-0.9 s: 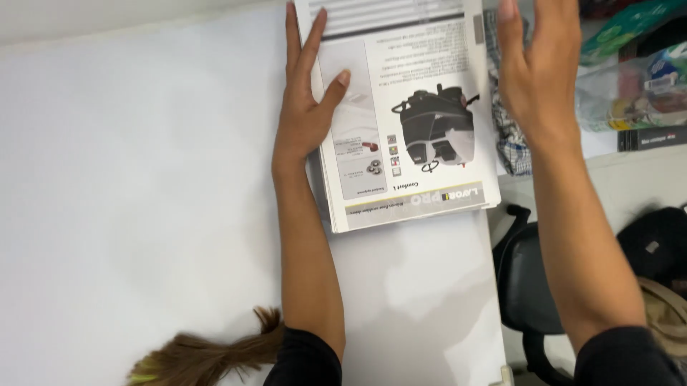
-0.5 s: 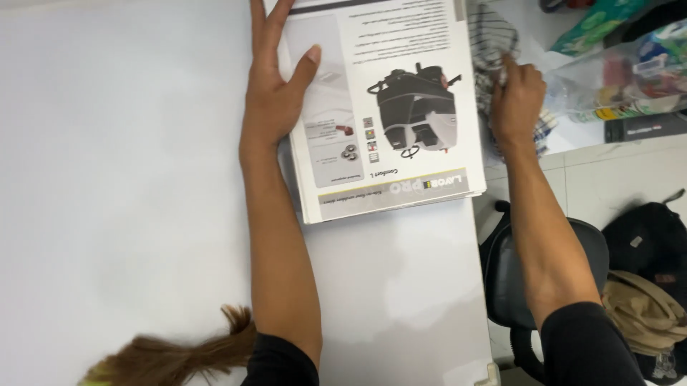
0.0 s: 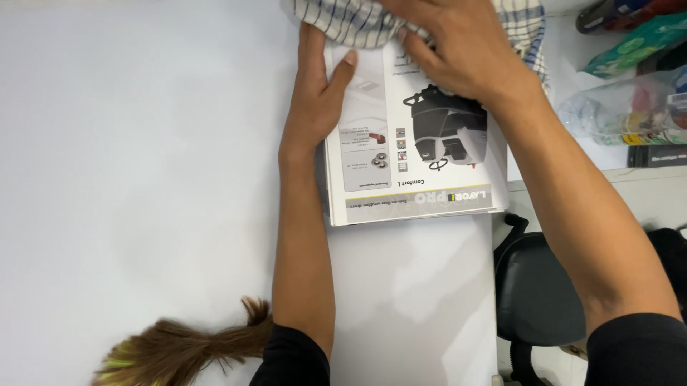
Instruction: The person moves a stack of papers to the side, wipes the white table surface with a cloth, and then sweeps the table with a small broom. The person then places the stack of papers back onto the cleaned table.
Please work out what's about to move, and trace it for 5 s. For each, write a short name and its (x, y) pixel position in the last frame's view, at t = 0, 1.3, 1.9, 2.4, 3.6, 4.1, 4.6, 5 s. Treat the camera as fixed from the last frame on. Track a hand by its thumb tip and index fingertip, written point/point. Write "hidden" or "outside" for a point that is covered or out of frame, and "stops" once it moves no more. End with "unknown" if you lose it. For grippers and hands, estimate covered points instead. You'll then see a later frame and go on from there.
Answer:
checkered cloth: (429, 16) (392, 375) (229, 287) (166, 275) (118, 338) (191, 196) (294, 238) outside
small brown and yellow broom: (166, 352) (188, 352) outside hidden outside outside outside (231, 364)
left hand: (353, 55)/(326, 6) outside/(159, 378) outside unknown
right hand: (409, 27)/(399, 6) outside/(400, 372) (229, 331)/(203, 319) (150, 323)/(126, 309) (86, 291)/(60, 273) (187, 228)/(158, 211) (279, 309)/(255, 290) outside

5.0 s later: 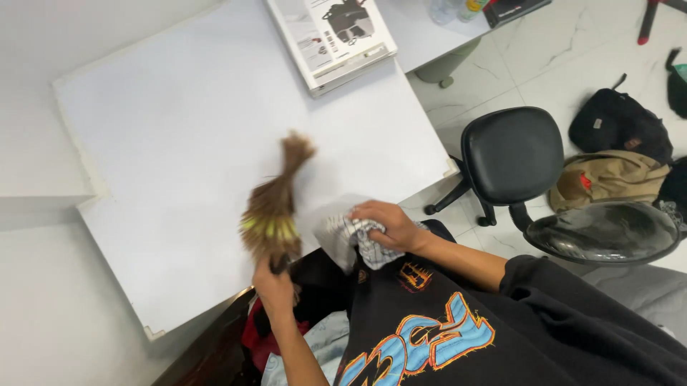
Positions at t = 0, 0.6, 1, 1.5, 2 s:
checkered cloth: (357, 240) (474, 218) (518, 196) (522, 148) (522, 148)
small brown and yellow broom: (273, 220) (451, 210) (542, 181) (535, 140) (535, 140)
left hand: (278, 266)/(267, 246) (453, 197)/(452, 187) (504, 172)/(501, 163) (472, 179)/(468, 178) (444, 211)/(440, 208)
right hand: (367, 236)/(350, 223) (487, 212)/(478, 180) (553, 185)/(556, 185) (627, 198)/(665, 177) (667, 221)/(686, 224)

